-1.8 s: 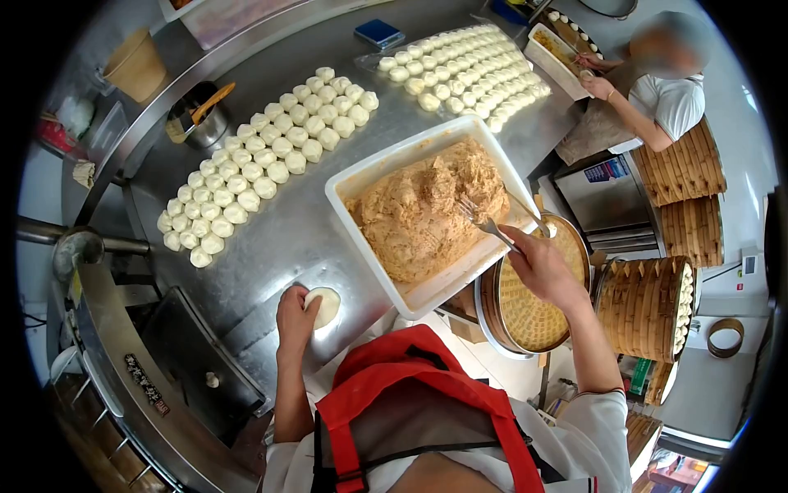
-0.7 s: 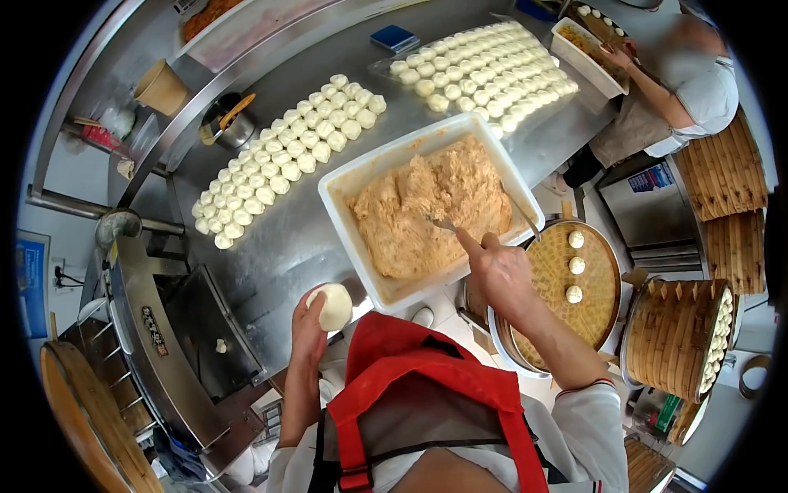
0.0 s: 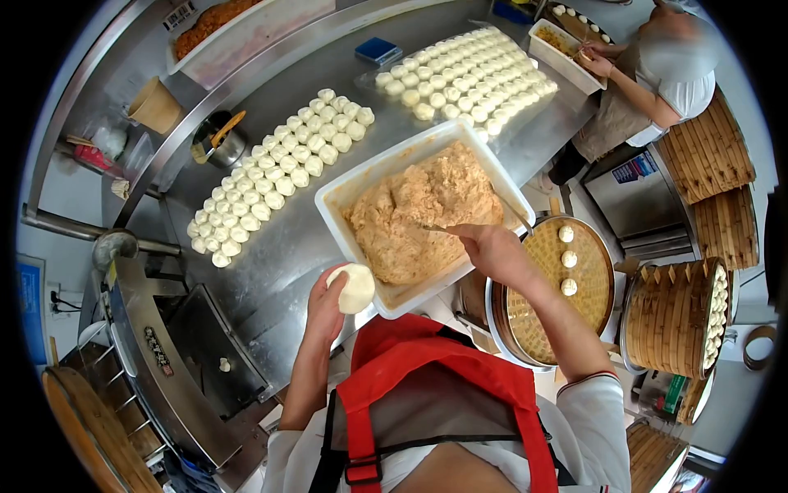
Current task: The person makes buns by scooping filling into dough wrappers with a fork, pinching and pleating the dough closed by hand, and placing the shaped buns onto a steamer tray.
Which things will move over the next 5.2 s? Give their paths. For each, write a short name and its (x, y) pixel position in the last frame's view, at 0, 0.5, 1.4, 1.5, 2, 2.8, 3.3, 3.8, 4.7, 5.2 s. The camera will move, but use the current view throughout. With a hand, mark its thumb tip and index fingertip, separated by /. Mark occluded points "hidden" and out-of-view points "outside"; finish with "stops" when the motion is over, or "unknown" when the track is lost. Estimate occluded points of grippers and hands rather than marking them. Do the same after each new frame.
metal fork: (441, 229) (446, 241) (468, 227) (480, 234) (455, 239) (440, 244) (459, 232) (454, 239) (427, 263) (425, 276)
white bun dough piece: (352, 288) (351, 281) (381, 280) (382, 280) (385, 276) (381, 262) (387, 263) (388, 265) (387, 264) (393, 255)
left hand: (342, 272)/(348, 264) (343, 268)/(351, 259) (375, 265)/(383, 257) unknown
right hand: (465, 240)/(454, 231) (470, 251)/(462, 237) (490, 244)/(481, 230) (504, 249)/(495, 232) (485, 271)/(469, 246) (468, 250)/(457, 250) (482, 257)/(472, 235) (477, 268)/(466, 242) (461, 289)/(444, 268) (450, 295)/(443, 282)

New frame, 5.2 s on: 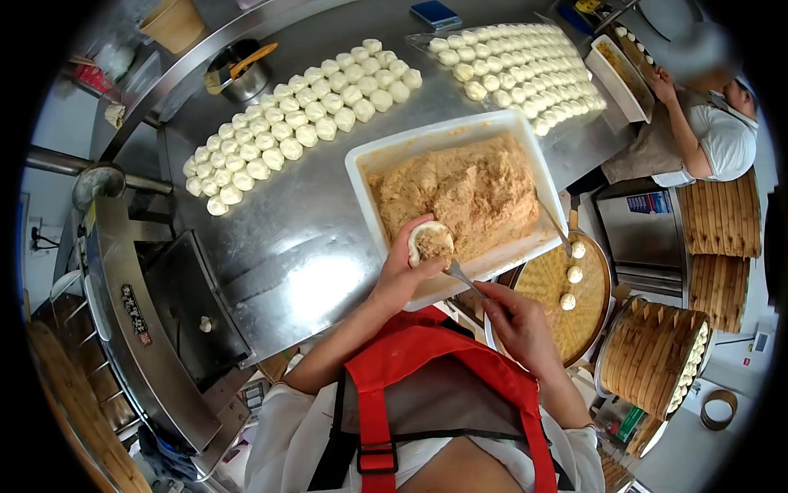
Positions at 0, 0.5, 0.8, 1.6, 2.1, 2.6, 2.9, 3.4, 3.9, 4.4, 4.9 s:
metal fork: (464, 279) (460, 282) (504, 258) (494, 246) (482, 263) (468, 285) (489, 272) (486, 273) (472, 277) (505, 254) (492, 243)
white bun dough piece: (431, 245) (423, 242) (408, 240) (412, 255) (414, 256) (424, 254) (396, 242) (406, 245) (423, 253) (426, 251) (434, 260)
left hand: (441, 261)/(431, 218) (435, 252)/(421, 213) (418, 248)/(411, 209) (416, 252)/(416, 228) (417, 253)/(416, 229) (427, 251)/(424, 226) (406, 242)/(399, 216) (416, 254)/(409, 218) (435, 260)/(429, 225) (424, 250)/(428, 222) (437, 266)/(436, 229)
right hand: (489, 305)/(483, 289) (489, 311)/(484, 295) (529, 299)/(528, 279) (516, 291)/(516, 267) (504, 297)/(502, 279) (499, 317)/(491, 301) (516, 308)/(511, 293) (508, 300)/(499, 287) (498, 309)/(491, 290) (525, 287)/(521, 271) (505, 267)/(507, 253)

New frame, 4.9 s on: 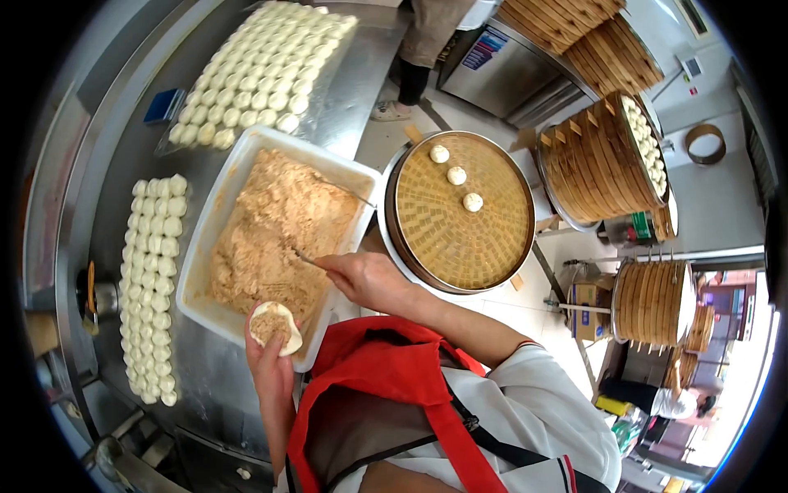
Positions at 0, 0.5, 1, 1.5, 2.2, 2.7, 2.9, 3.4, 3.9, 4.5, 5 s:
metal fork: (313, 261) (333, 266) stops
white bun dough piece: (275, 328) (281, 325) (295, 320) (295, 326) (295, 332) (297, 337) (301, 340) (304, 341) (307, 343) (294, 329) (295, 334)
left hand: (278, 332)/(258, 303) (291, 331)/(260, 293) (304, 325)/(277, 293) (305, 329)/(280, 300) (307, 340)/(291, 302) (307, 336)/(300, 304) (304, 337)/(299, 302) (307, 341)/(303, 303) (308, 340)/(312, 309) (293, 334)/(288, 302) (299, 338)/(297, 307)
right hand: (332, 276)/(324, 262) (354, 335)/(343, 315) (322, 332)/(322, 323) (322, 323)/(322, 312) (315, 328)/(311, 312) (311, 333)/(306, 318) (313, 334)/(309, 319) (315, 335)/(307, 319) (323, 337)/(307, 324) (316, 326)/(308, 315) (312, 333)/(304, 322)

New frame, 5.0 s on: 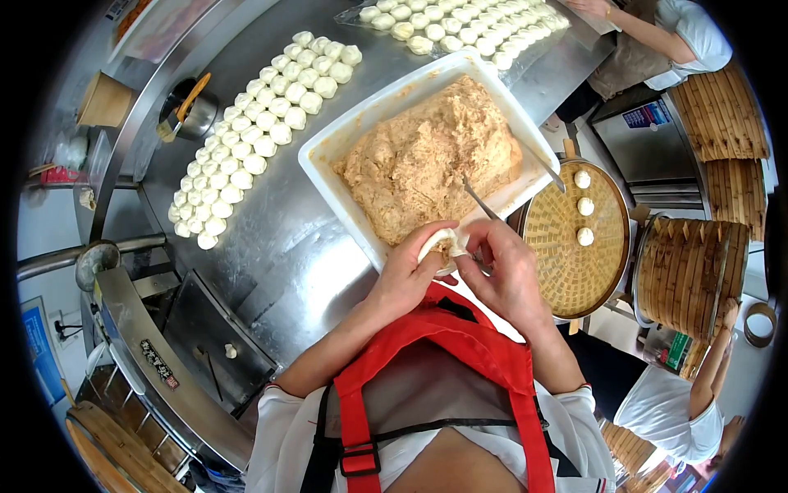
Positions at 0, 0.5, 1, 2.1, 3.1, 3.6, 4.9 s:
white bun dough piece: (441, 250) (440, 259) (443, 263) (452, 268) (462, 268) (466, 262) (498, 282)
left hand: (436, 256)/(452, 227) (429, 258)/(449, 228) (437, 258)/(452, 232) (429, 218)/(465, 243) (449, 210)/(465, 254) (446, 212)/(472, 247) (457, 225)/(473, 268)
right hand: (465, 257)/(468, 243) (460, 265)/(460, 249) (462, 264)/(466, 251) (469, 274)/(476, 260) (481, 276)/(484, 263) (485, 272)/(487, 261) (506, 299)/(516, 289)

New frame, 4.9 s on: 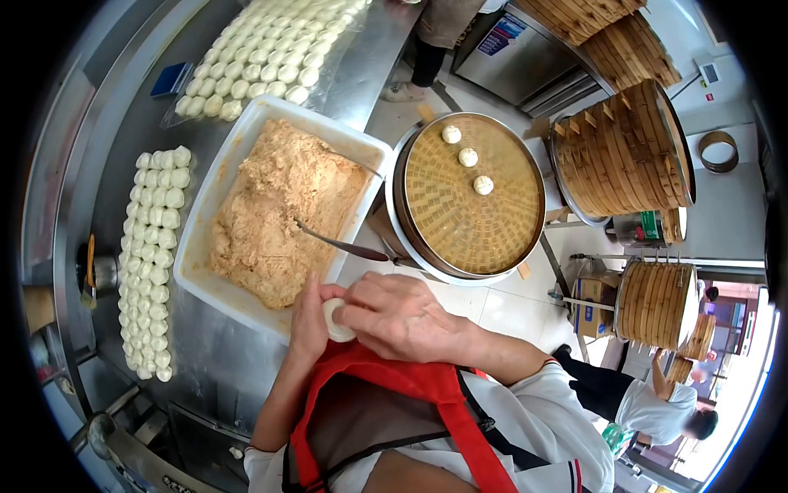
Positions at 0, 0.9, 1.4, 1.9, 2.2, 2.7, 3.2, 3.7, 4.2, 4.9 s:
metal fork: (341, 244) (341, 244) (341, 244) (341, 244) (341, 244) (341, 244) (341, 244) (341, 244) (333, 241) (309, 234)
white bun dough piece: (340, 319) (368, 320) (490, 246) (504, 212) (495, 208) (496, 209) (498, 210) (456, 227) stops
left hand: (304, 273)/(347, 299) (325, 270)/(376, 267) (354, 289)/(375, 269) (365, 291)/(363, 273) (370, 285)/(365, 268) (394, 287)/(388, 267) (334, 317)/(332, 290) (207, 377)/(206, 366) (171, 384)/(171, 386) (162, 389)/(162, 384)
right hand: (361, 328)/(356, 319) (387, 351)/(369, 293) (484, 266)/(497, 228) (498, 216)/(511, 206) (490, 215)/(502, 203) (491, 216)/(505, 204) (500, 210)/(517, 199) (412, 227)/(405, 202) (354, 260)/(341, 241) (331, 247)/(313, 233)

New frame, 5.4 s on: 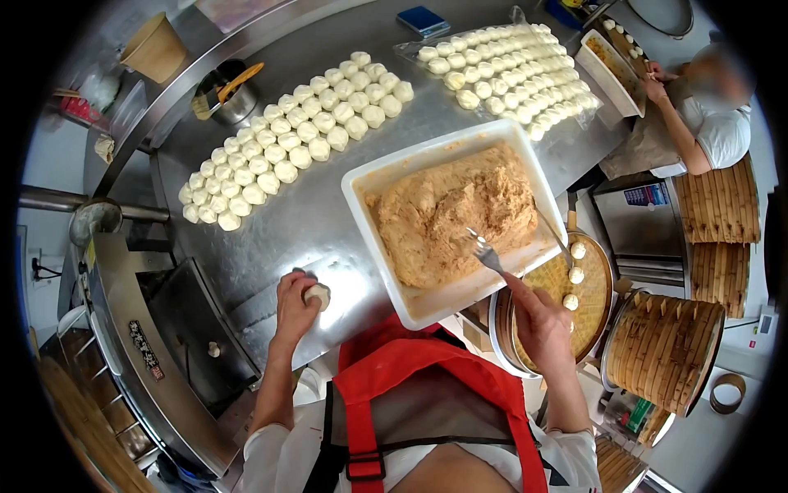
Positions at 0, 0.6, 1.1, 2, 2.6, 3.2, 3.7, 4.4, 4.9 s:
metal fork: (494, 263) (464, 254) (458, 241) (481, 250) (499, 250) (486, 261) (468, 265) (469, 280) (477, 270)
white bun dough piece: (316, 297) hidden hidden hidden hidden hidden (326, 302) (356, 303) (316, 305)
left hand: (312, 298)/(310, 281) (329, 264)/(309, 243) (338, 271)/(317, 249) (334, 267)/(319, 249) (336, 267)/(318, 249) (342, 281)/(319, 257) (321, 305)/(313, 298) (353, 295)/(359, 278) (313, 301)/(310, 285)
right hand: (520, 303)/(512, 276) (487, 283)/(477, 261) (487, 268)/(474, 247) (500, 267)/(492, 251) (517, 269)/(496, 257) (507, 281)/(486, 270) (485, 288)/(480, 266) (487, 296)/(468, 287) (494, 291)/(482, 276)

